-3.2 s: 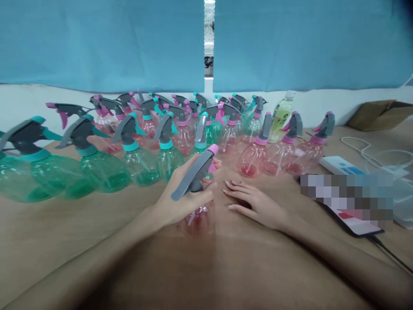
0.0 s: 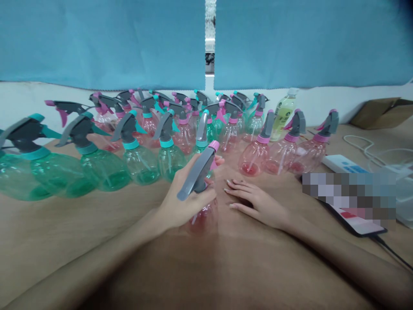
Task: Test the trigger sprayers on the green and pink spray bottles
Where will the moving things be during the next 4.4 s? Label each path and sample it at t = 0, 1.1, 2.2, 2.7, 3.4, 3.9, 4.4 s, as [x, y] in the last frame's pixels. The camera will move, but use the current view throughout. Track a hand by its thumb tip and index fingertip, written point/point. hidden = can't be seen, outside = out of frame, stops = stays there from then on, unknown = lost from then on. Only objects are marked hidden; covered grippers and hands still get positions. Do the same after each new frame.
pink spray bottle with grey trigger head: [201, 200] [202, 201] [204, 199] [204, 199] [203, 199] [204, 196] [223, 191]
left hand: [210, 188]/[222, 159] [212, 188]/[222, 167] [212, 194]/[224, 174] [212, 193]/[224, 175] [209, 189]/[215, 177] [215, 189]/[224, 155] [242, 180]/[234, 148]

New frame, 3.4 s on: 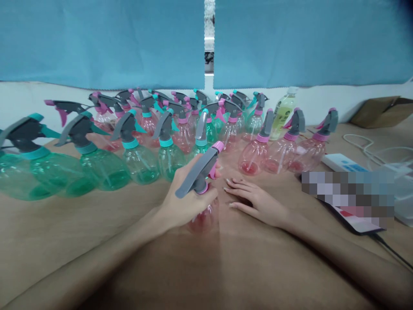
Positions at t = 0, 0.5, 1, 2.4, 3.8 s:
pink spray bottle with grey trigger head: [202, 198] [203, 196] [220, 191] [229, 147] [231, 147]
pink spray bottle with grey trigger head: [257, 148] [257, 148] [257, 148] [257, 148] [278, 168]
left hand: [208, 188]/[215, 176] [214, 188]/[223, 154] [241, 179]/[233, 147] [216, 225]/[223, 205] [266, 171]/[254, 160]
right hand: [233, 208]/[223, 190] [233, 209]/[224, 190] [235, 215]/[227, 188] [227, 160]/[235, 148] [260, 169]/[268, 163]

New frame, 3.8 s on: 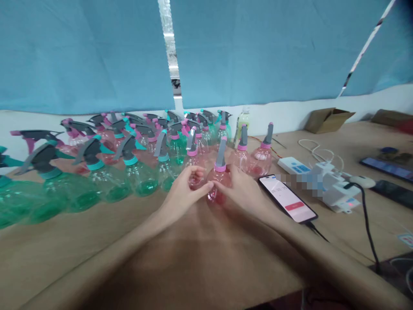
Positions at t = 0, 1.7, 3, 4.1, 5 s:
pink spray bottle with grey trigger head: [219, 179] [138, 220] [136, 216] [137, 215] [128, 217]
left hand: [211, 182]/[206, 174] [166, 195]/[170, 189] [167, 196]/[171, 186] [167, 195]/[170, 187] [164, 197]/[162, 195]
right hand: [213, 180]/[224, 174] [195, 221]/[192, 198] [199, 218]/[196, 200] stops

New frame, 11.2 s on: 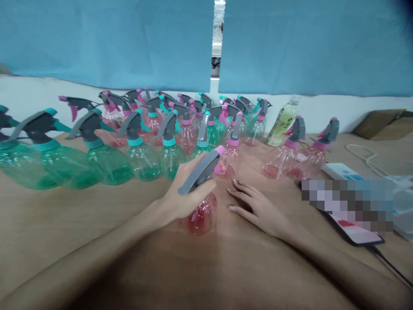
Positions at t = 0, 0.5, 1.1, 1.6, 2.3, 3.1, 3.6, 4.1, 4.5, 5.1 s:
pink spray bottle with grey trigger head: [201, 199] [200, 199] [201, 199] [201, 199] [201, 198] [201, 200] [211, 200] [221, 199] [266, 184] [265, 155]

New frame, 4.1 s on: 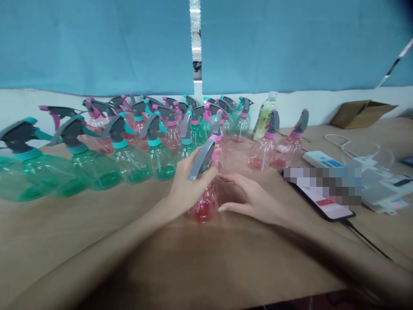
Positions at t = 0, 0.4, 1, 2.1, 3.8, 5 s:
pink spray bottle with grey trigger head: [203, 191] [245, 174] [246, 149] [240, 144] stops
pink spray bottle with grey trigger head: [265, 146] [265, 146] [265, 146] [264, 141] [212, 193] [210, 186]
left hand: [214, 166]/[217, 161] [268, 154]/[261, 138] [235, 189]/[234, 179] [251, 192]/[251, 189] [225, 172]/[218, 151] [217, 168]/[217, 163]
right hand: [223, 208]/[218, 177] [237, 190]/[243, 164] [242, 156]/[248, 139] [260, 140]/[271, 133] unknown

